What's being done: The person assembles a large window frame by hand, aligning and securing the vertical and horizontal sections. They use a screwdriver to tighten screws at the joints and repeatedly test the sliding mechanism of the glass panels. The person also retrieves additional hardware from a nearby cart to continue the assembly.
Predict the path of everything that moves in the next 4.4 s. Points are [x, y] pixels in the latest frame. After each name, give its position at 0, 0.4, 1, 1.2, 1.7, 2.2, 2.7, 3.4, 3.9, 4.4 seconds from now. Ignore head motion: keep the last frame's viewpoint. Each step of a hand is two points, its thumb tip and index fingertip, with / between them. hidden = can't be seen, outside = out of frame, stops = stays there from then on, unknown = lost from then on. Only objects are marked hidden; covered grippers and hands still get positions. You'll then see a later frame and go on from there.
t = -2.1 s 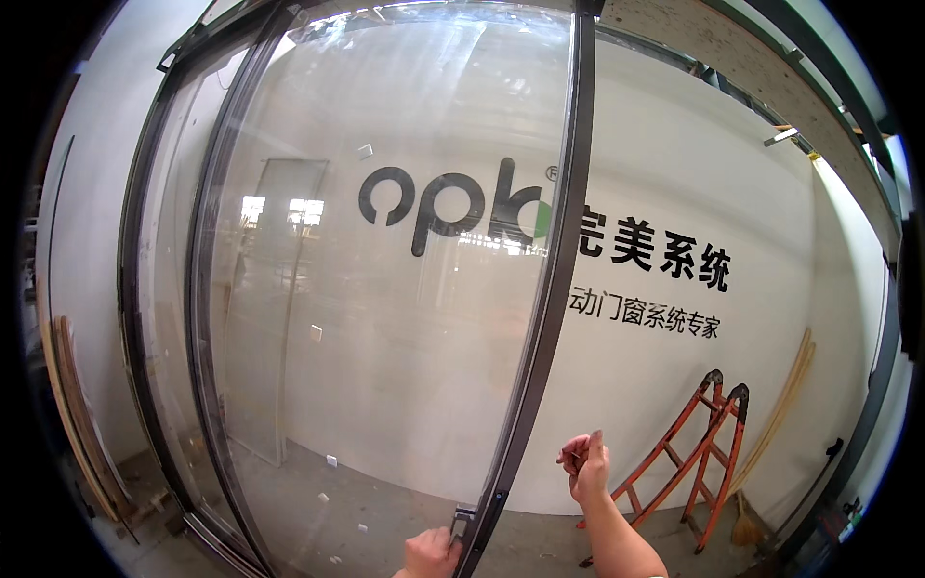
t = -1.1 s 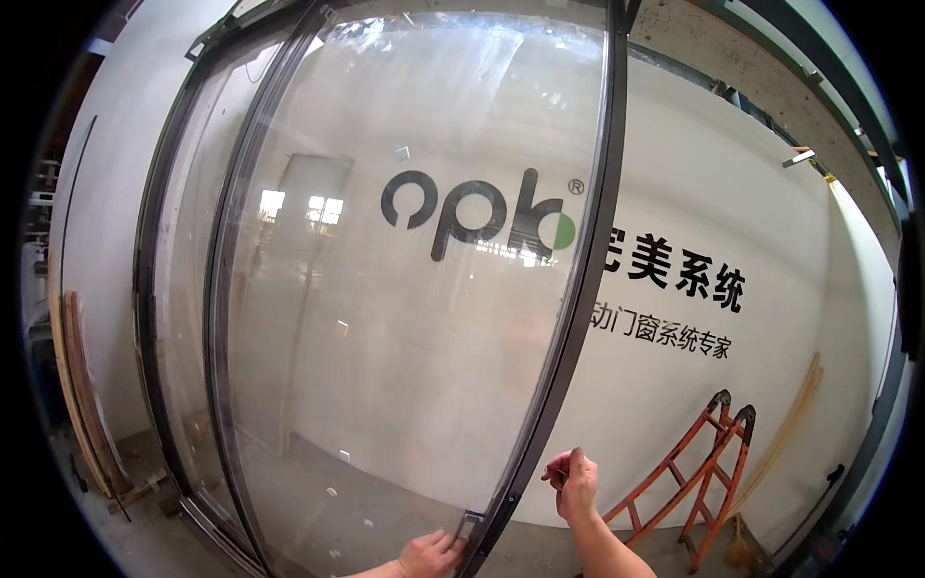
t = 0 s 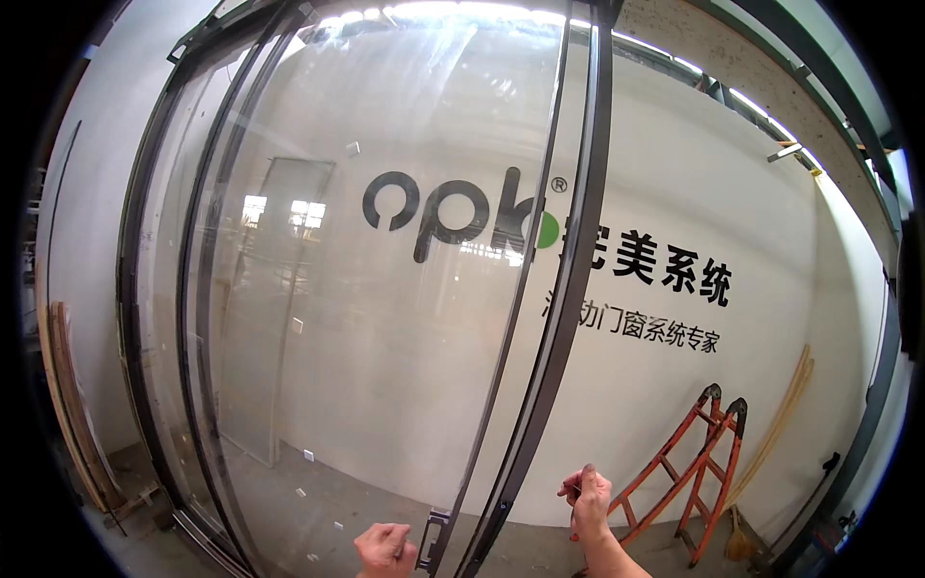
sliding glass door panel with handle: [351, 301] [361, 301] [368, 300] [375, 302] [376, 331] [385, 443] [378, 513] [376, 506] [369, 314] [358, 296]
left hand: [407, 540]/[412, 530] [397, 549]/[399, 541] [438, 562]/[430, 546] [450, 560]/[446, 547] [449, 571]/[447, 558] [453, 570]/[450, 546] [451, 570]/[460, 549] [448, 565]/[458, 545] [457, 548]/[444, 551] [455, 554]/[449, 550]
right hand: [593, 464]/[570, 484] [583, 475]/[562, 496] [570, 477]/[550, 497] [570, 460]/[558, 473] [539, 424]/[539, 395] [534, 416]/[543, 388] [471, 574]/[472, 542] stops

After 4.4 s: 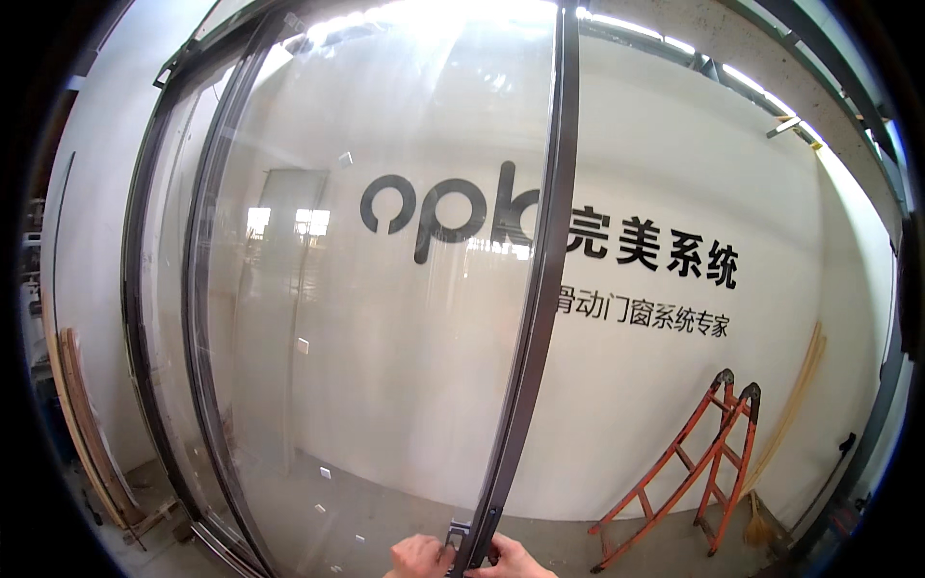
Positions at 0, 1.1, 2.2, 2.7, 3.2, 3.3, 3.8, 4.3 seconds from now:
sliding glass door panel with handle: [351, 296] [366, 302] [242, 289] [213, 465] stops
left hand: [452, 549]/[446, 545] [455, 544]/[445, 548] [309, 496]/[302, 483] unknown
right hand: [468, 569]/[465, 536] [472, 568]/[477, 543] outside unknown

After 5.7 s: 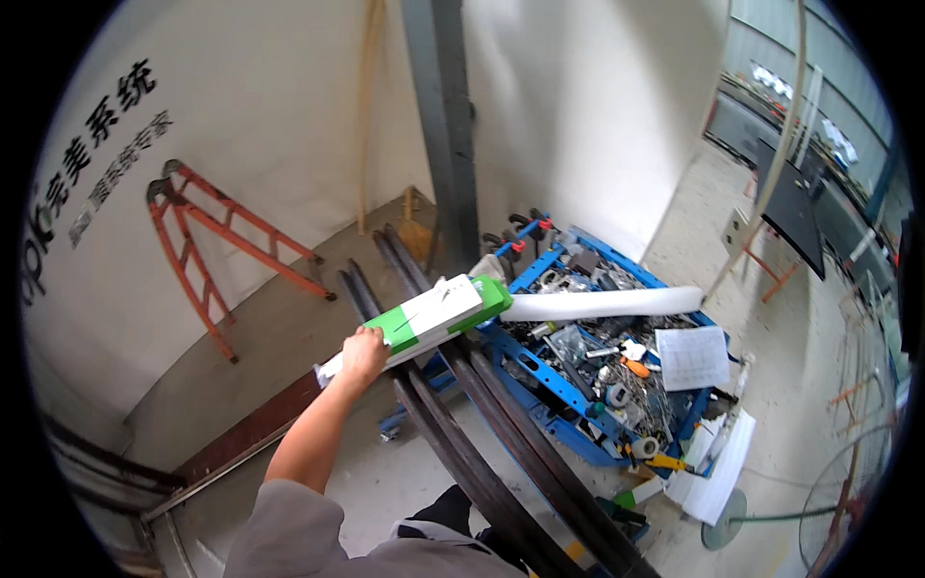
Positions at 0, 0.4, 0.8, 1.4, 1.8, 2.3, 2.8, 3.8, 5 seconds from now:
dark green-handled screwdriver: hidden hidden [326, 495] [189, 494] [144, 485] [133, 478] [137, 481] hidden hidden
left hand: [383, 346]/[377, 344] [417, 503]/[410, 498] [289, 477]/[305, 476] [176, 508]/[182, 503] [139, 511]/[142, 505] [104, 490]/[109, 492] [89, 452]/[88, 451] [93, 469]/[93, 472] unknown
right hand: outside [568, 555]/[587, 536] [343, 513]/[328, 501] [190, 493]/[188, 491] [144, 482]/[146, 483] [133, 479]/[137, 479] [136, 484]/[141, 480] [141, 506]/[142, 509] unknown

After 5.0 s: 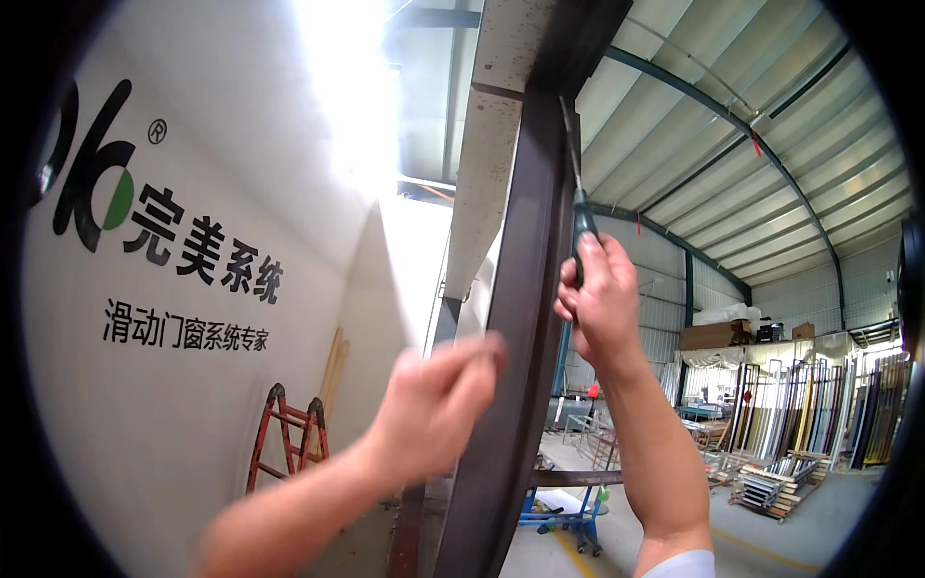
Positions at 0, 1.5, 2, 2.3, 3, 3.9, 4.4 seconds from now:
dark green-handled screwdriver: [581, 207] [574, 144] [573, 144] [569, 146] [571, 132] [575, 142] [573, 140]
left hand: [478, 363]/[496, 367] [579, 120]/[572, 118] [577, 118]/[571, 116] [574, 112]/[570, 113] [577, 111]/[574, 117] stops
right hand: [588, 237]/[576, 239] [575, 152]/[565, 171] [580, 152]/[561, 170] [578, 151]/[559, 157] [567, 144]/[563, 162] [568, 158]/[585, 138] [565, 155]/[579, 142]

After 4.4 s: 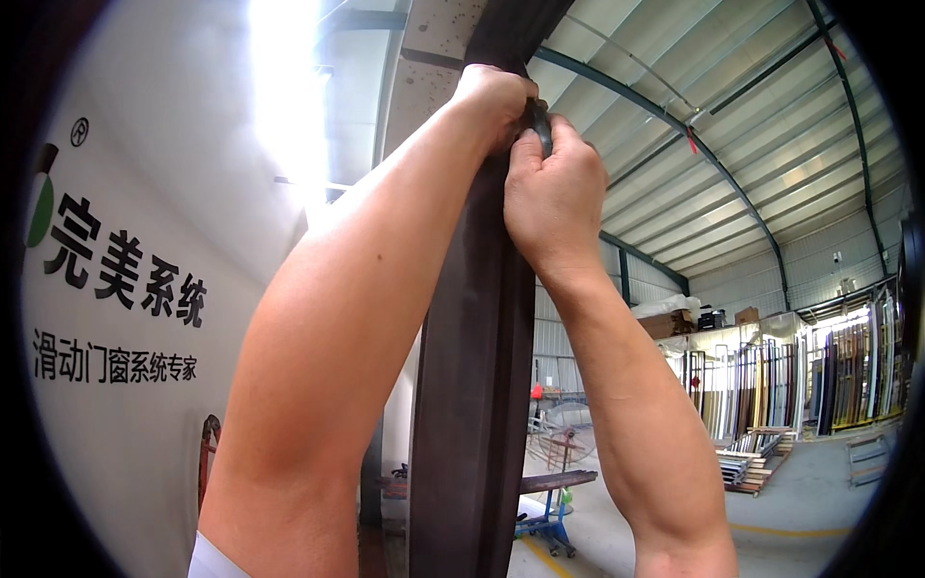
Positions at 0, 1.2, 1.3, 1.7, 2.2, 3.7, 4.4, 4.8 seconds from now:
right hand: [528, 134]/[544, 120] [518, 137]/[529, 127] [518, 144]/[533, 115] [514, 137]/[533, 106] [515, 138]/[530, 108] [513, 144]/[528, 109] [518, 139]/[529, 110] [512, 143]/[532, 103]

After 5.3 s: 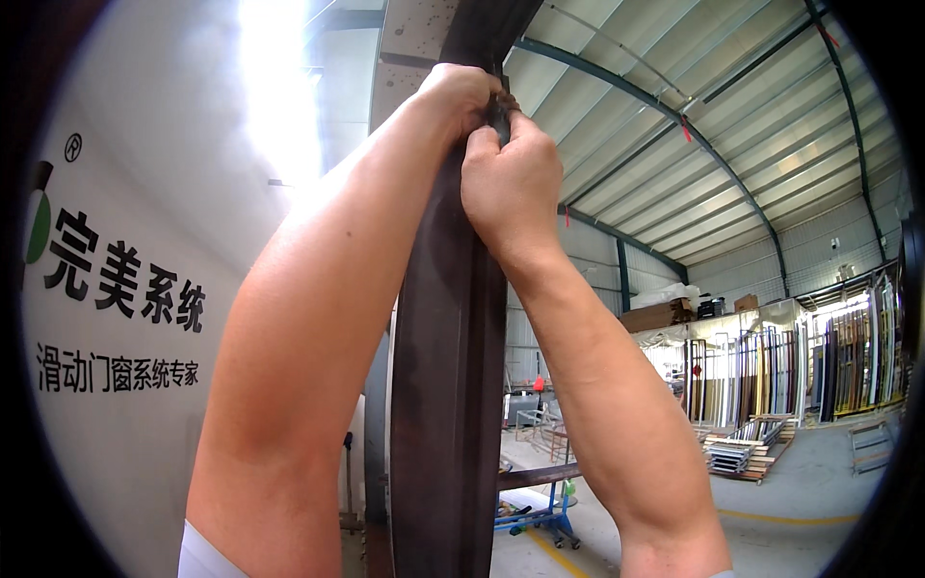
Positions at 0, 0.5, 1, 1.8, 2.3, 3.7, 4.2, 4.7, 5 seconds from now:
dark green-handled screwdriver: [497, 111] [498, 116] [498, 114] [495, 114] [494, 123] [505, 127] [501, 95] [503, 105] [506, 86]
right hand: [490, 131]/[505, 113] [491, 136]/[504, 118] [491, 135]/[501, 117] [489, 136]/[505, 113] [483, 158]/[516, 142] [496, 158]/[508, 167] [488, 153]/[524, 106] [497, 124]/[509, 100] [500, 137]/[512, 112]

